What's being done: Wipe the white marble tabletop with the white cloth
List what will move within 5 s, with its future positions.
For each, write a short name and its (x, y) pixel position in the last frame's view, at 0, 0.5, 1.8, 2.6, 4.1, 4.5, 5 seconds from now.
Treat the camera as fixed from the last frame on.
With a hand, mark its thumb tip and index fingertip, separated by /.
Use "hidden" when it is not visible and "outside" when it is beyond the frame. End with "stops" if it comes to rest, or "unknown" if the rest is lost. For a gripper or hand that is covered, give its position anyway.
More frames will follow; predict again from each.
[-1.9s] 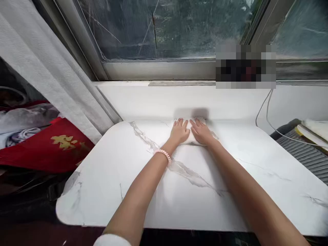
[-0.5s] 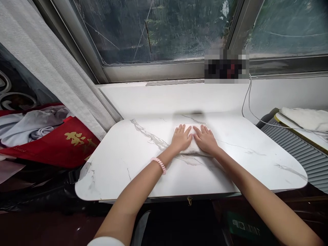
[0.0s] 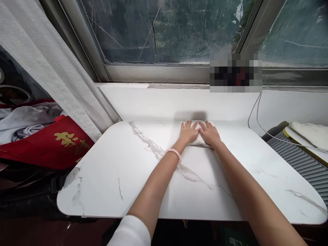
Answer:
folded white cloth: (198, 135) (209, 162) (215, 135) (228, 166) (235, 134) (230, 153) (217, 189)
left hand: (199, 128)/(197, 122) (211, 155)/(207, 143) (216, 129)/(212, 123) (232, 164)/(224, 149) (238, 131)/(232, 124) (233, 150)/(227, 139) (223, 190)/(216, 168)
right hand: (201, 127)/(200, 122) (213, 156)/(211, 144) (216, 127)/(215, 122) (230, 160)/(228, 148) (237, 130)/(235, 123) (233, 148)/(231, 139) (221, 182)/(219, 166)

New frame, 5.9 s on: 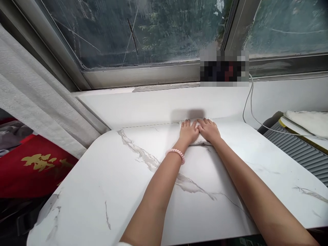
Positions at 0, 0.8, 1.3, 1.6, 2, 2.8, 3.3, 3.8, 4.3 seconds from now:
folded white cloth: (197, 133) (185, 194) (168, 143) (167, 135) (166, 143) (138, 168) (133, 140) (114, 159) (112, 217)
left hand: (197, 127)/(195, 121) (185, 193)/(182, 171) (166, 137)/(165, 129) (164, 129)/(164, 122) (164, 137)/(164, 129) (132, 164)/(133, 150) (130, 133)/(131, 127) (108, 153)/(111, 144) (102, 209)/(107, 186)
right hand: (200, 125)/(197, 120) (188, 187)/(187, 167) (170, 137)/(169, 130) (169, 128)/(168, 123) (167, 137)/(168, 130) (135, 165)/(137, 151) (132, 134)/(135, 128) (109, 156)/(115, 144) (102, 219)/(111, 188)

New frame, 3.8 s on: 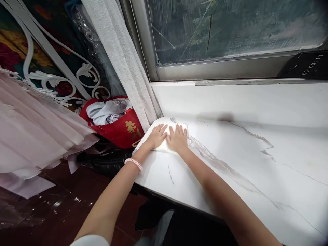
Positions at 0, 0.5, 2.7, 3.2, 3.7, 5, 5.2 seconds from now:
folded white cloth: (168, 138) (172, 177) (232, 148) (232, 148) (234, 151) (271, 180) (287, 211)
left hand: (165, 132)/(166, 125) (167, 168)/(168, 155) (225, 141)/(222, 132) (225, 141)/(222, 132) (225, 144)/(222, 135) (278, 171)/(268, 156) (309, 209)/(283, 178)
right hand: (168, 134)/(171, 126) (170, 174)/(173, 157) unknown

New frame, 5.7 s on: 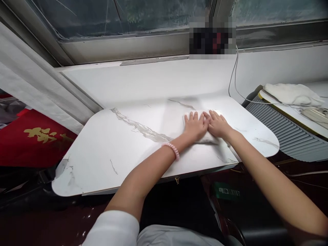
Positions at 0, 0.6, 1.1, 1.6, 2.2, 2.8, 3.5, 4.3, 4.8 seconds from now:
folded white cloth: (204, 128) (205, 106) (217, 131) (235, 139) (215, 105) (206, 135) (179, 133) (165, 127) (152, 153)
left hand: (209, 120)/(203, 114) (208, 97)/(203, 96) (225, 123)/(214, 116) (242, 127)/(232, 120) (220, 96)/(214, 95) (214, 133)/(206, 121) (177, 120)/(176, 116) (164, 118)/(161, 113) (149, 146)/(149, 134)
right hand: (204, 121)/(204, 113) (204, 99)/(203, 95) (218, 123)/(215, 114) (235, 127)/(233, 118) (216, 99)/(215, 94) (206, 130)/(208, 121) (176, 122)/(177, 117) (165, 121)/(164, 114) (151, 147)/(150, 134)

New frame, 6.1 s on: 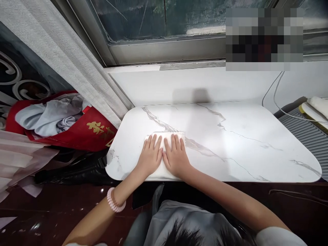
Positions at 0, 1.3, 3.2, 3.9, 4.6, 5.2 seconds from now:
folded white cloth: (164, 156) (148, 123) (186, 150) (185, 151) (190, 117) (207, 154)
left hand: (160, 148)/(161, 137) (143, 118)/(143, 112) (182, 142)/(180, 131) (184, 145)/(180, 133) (190, 110)/(188, 104) (210, 149)/(208, 136)
right hand: (163, 152)/(164, 138) (147, 122)/(147, 114) unknown

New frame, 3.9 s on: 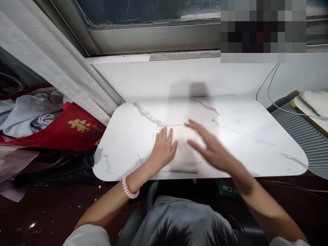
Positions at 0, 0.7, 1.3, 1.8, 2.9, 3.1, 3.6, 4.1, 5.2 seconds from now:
folded white cloth: (178, 148) (184, 113) (200, 151) (210, 130) (233, 162) (231, 144) (236, 112) (254, 139) (244, 113)
left hand: (176, 142)/(173, 130) (183, 105)/(182, 99) (203, 146)/(201, 132) (211, 119)/(211, 113) (238, 159)/(233, 143) (237, 138)/(233, 127) (239, 105)/(237, 99) (257, 134)/(252, 123) (247, 105)/(244, 100)
right hand: (187, 144)/(184, 131) (186, 109)/(186, 101) (204, 147)/(202, 131) (213, 121)/(211, 114) (236, 158)/(233, 141) (237, 138)/(233, 127) (243, 106)/(238, 101) (259, 136)/(252, 125) (249, 105)/(244, 100)

